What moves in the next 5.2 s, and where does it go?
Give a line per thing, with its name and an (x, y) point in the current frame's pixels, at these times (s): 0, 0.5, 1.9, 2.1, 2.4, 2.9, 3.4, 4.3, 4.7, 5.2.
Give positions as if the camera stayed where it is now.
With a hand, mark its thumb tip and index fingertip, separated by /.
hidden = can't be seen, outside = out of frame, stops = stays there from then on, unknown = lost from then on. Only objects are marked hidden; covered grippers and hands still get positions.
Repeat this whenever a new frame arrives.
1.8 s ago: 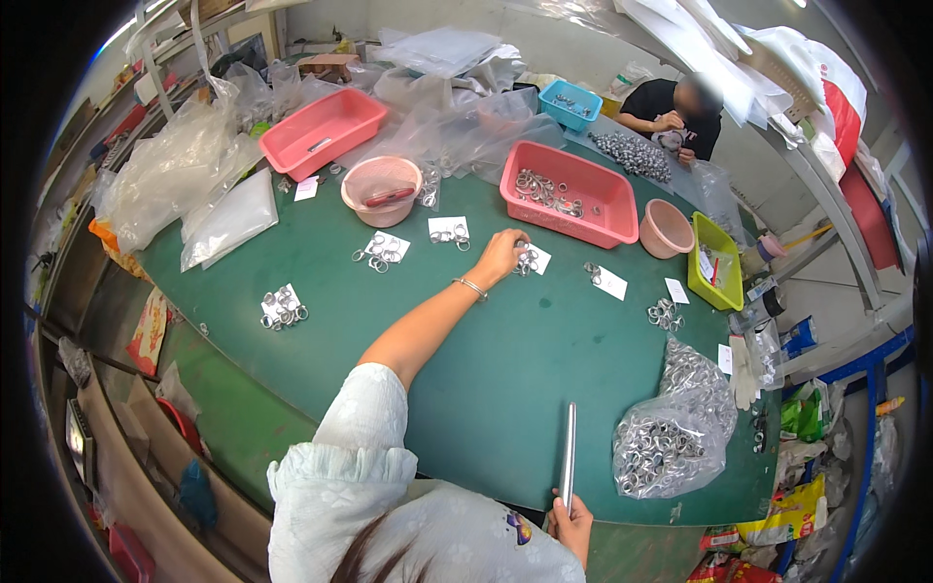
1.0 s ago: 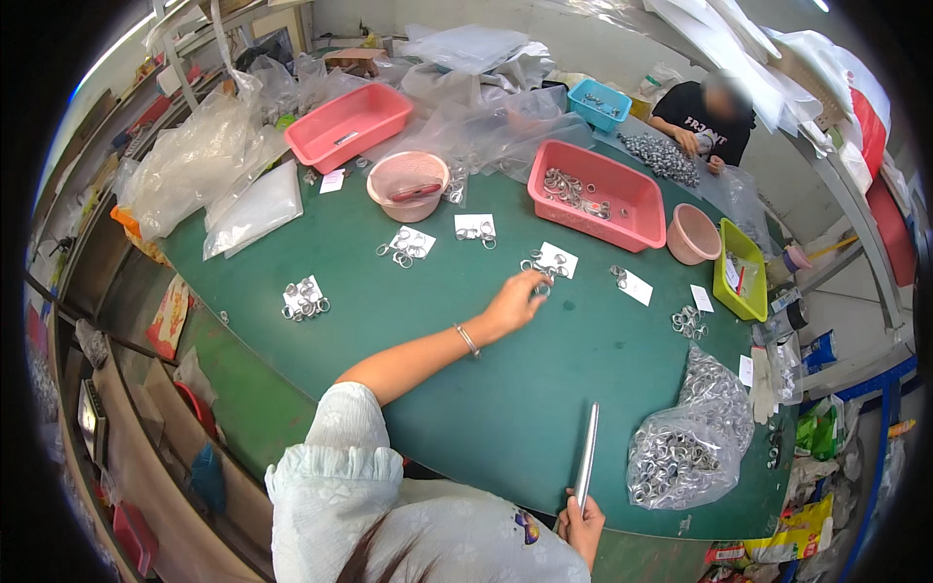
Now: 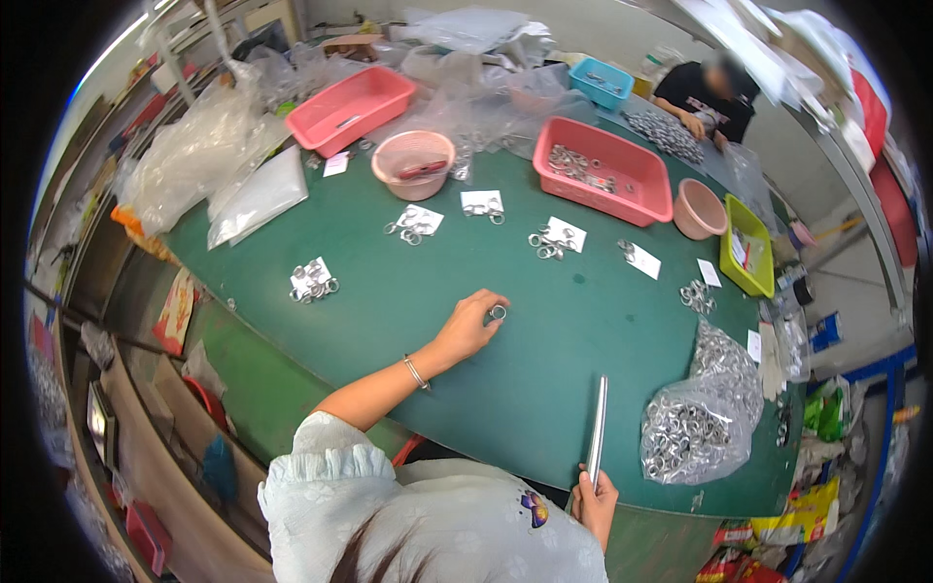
tapered metal ring sizing stick: (596, 434) (601, 434) (668, 480) (670, 494) (674, 484) (658, 474) (627, 471) (621, 463) stops
silver ring: (497, 312) (546, 336) hidden hidden hidden hidden hidden hidden hidden hidden
silver ring: hidden hidden hidden hidden hidden (676, 410) (651, 429) (630, 479) (629, 476) (628, 471)
left hand: (499, 320)/(505, 305) (545, 348)/(554, 335) (655, 436)/(668, 428) (656, 434)/(676, 429) (661, 432)/(672, 429) (679, 413)/(682, 409) (653, 427)/(668, 417) (622, 490)/(636, 478) (625, 488)/(632, 478) (624, 477)/(633, 469)
right hand: (582, 474)/(579, 469) (582, 475)/(580, 470) (630, 508)/(628, 500) (633, 519)/(631, 512) (635, 513)/(635, 505) (625, 511)/(628, 501) (610, 514)/(621, 500) (609, 515)/(626, 498) stops

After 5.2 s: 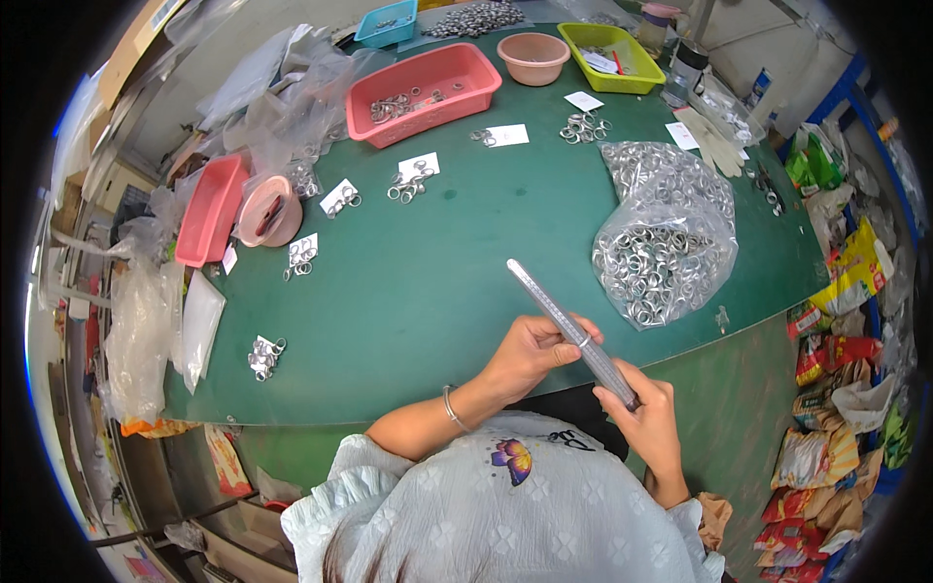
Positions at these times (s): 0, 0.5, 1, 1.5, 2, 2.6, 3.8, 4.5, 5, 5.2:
tapered metal ring sizing stick: (573, 334) (587, 326) (581, 324) (577, 317) (595, 311) (693, 327) (630, 333) (593, 336) stops
silver ring: (585, 343) (497, 261) (499, 272) (413, 278) hidden hidden hidden hidden hidden hidden
silver ring: hidden hidden hidden hidden hidden hidden (616, 280) (611, 351) stops
left hand: (580, 352)/(592, 337) (480, 256)/(504, 248) (477, 257)/(501, 268) (426, 274)/(417, 275) (369, 249)/(350, 236) (622, 271)/(627, 261) (609, 271)/(615, 257) (609, 374)/(619, 339) (593, 363)/(612, 342) (594, 360)/(610, 343)
right hand: (597, 393)/(609, 364) (602, 389)/(602, 373) (599, 390)/(585, 381) (594, 377)/(584, 369) (600, 371)/(591, 363) (668, 372)/(663, 361) (630, 395)/(639, 373) (612, 406)/(622, 375) stops

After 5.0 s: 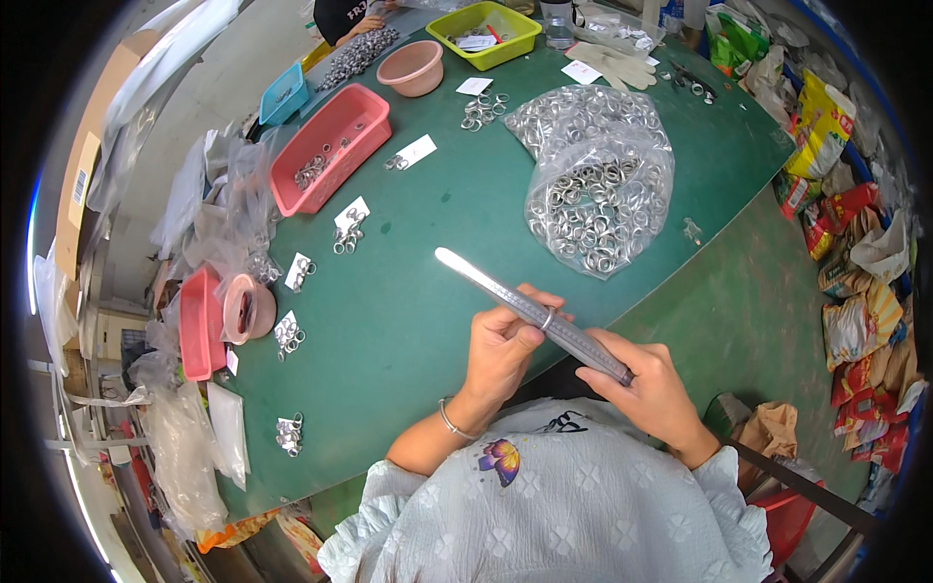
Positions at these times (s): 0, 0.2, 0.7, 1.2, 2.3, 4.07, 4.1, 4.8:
silver ring: (548, 319) (549, 318) (544, 306) (552, 320) (554, 314) (351, 329) (346, 334) (345, 337)
left hand: (537, 335)/(558, 306) (539, 331)/(557, 307) (540, 315)/(551, 297) (548, 333)/(565, 306) (552, 327)/(563, 306) (351, 331)/(366, 327) (342, 338)/(354, 332) (340, 340)/(358, 342)
right hand: (582, 376)/(587, 339) (585, 375)/(590, 335) (593, 359)/(599, 322) (587, 372)/(593, 338) (584, 362)/(591, 331) (584, 354)/(577, 347) (581, 354)/(575, 347) (579, 360)/(574, 351)

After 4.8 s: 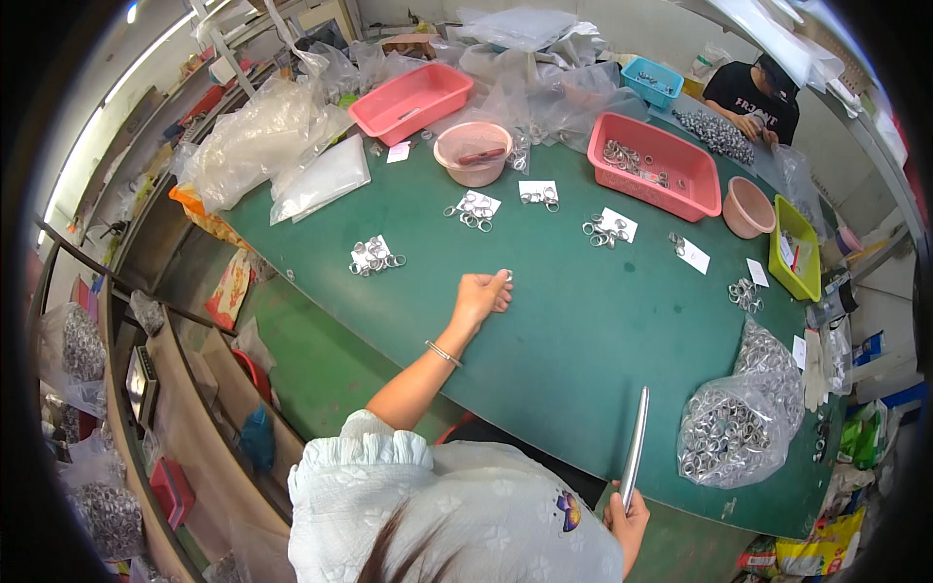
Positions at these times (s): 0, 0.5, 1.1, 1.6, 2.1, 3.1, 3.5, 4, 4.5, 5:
tapered metal ring sizing stick: (636, 449) (636, 448) (687, 484) (702, 499) (676, 477) (666, 466) (664, 465) (663, 463) (660, 459) (658, 457)
silver ring: (509, 274) (471, 233) hidden hidden hidden hidden hidden hidden hidden hidden
silver ring: hidden hidden hidden (724, 417) (707, 411) (668, 488) (669, 489) (667, 486) stops
left hand: (505, 271)/(510, 288) (469, 231)/(476, 243) (676, 424)/(689, 416) (722, 423)/(723, 417) (712, 401)/(715, 413) (658, 493)/(676, 484) (664, 499)/(673, 487) (663, 496)/(670, 485) stops
right hand: (613, 493)/(614, 484) (612, 493)/(613, 483) (654, 516)/(656, 507) (666, 527)/(669, 518) (648, 523)/(660, 511) (643, 515)/(665, 504) (639, 519)/(658, 505) (640, 517)/(653, 503) stops

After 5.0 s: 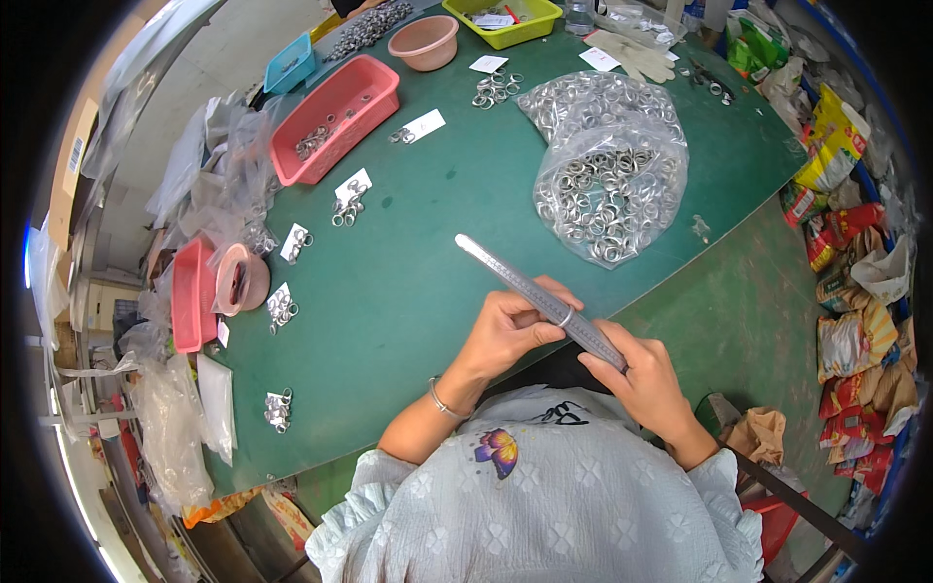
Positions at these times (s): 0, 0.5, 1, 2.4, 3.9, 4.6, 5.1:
tapered metal ring sizing stick: (542, 302) (543, 295) (537, 295) (522, 294) (561, 266) (564, 258) (569, 253)
silver ring: (566, 318) (567, 315) (561, 317) (538, 317) (457, 264) (463, 230) (411, 234)
left hand: (564, 336)/(574, 311) (563, 331)/(574, 305) (555, 333)/(568, 306) (534, 332)/(553, 310) (443, 259)/(463, 241) (452, 227)/(466, 223) (404, 233)/(412, 228)
right hand: (583, 360)/(592, 330) (584, 359)/(587, 332) (578, 359)/(580, 335) (561, 356)/(570, 326) (591, 335)/(580, 333) (585, 310)/(580, 312) (588, 302)/(584, 306)

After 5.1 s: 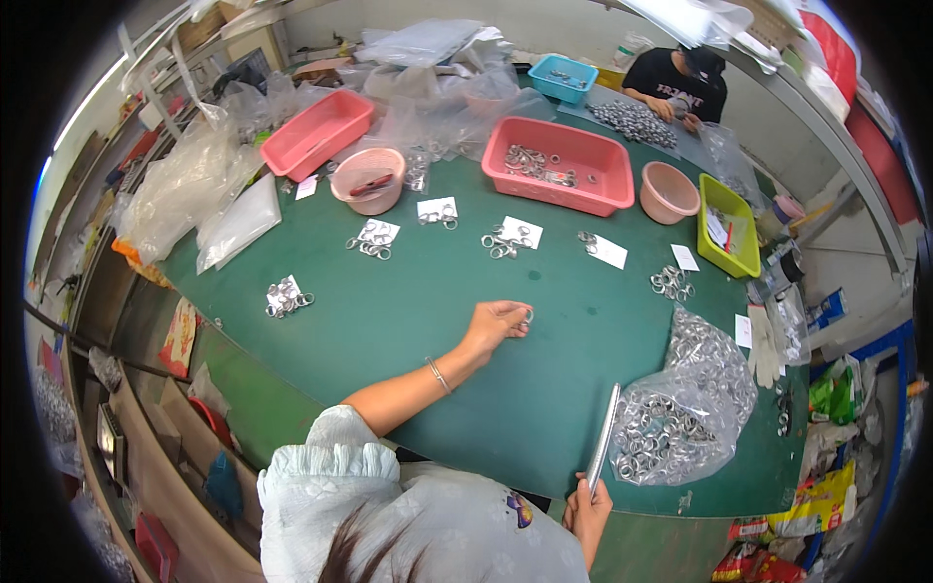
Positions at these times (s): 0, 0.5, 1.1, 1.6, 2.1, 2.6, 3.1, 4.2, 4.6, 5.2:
tapered metal ring sizing stick: (604, 440) (603, 436) (669, 485) (667, 494) (612, 478) (605, 479) (586, 473) (577, 477) stops
silver ring: (526, 315) (433, 219) hidden hidden hidden hidden hidden hidden hidden hidden
silver ring: hidden hidden hidden hidden (636, 414) (612, 461) (590, 503) stops
left hand: (525, 309)/(530, 310) (437, 228)/(433, 223) (643, 436)/(655, 431) (664, 423)/(670, 418) (631, 416)/(636, 412) (604, 450)/(620, 431) (580, 505)/(596, 488) (573, 515)/(591, 498) stops
right hand: (582, 481)/(576, 480) (582, 478)/(577, 476) (627, 515)/(624, 505) (626, 522)/(623, 512) (589, 523)/(597, 510) (583, 527)/(598, 513) (570, 532)/(592, 516) stops

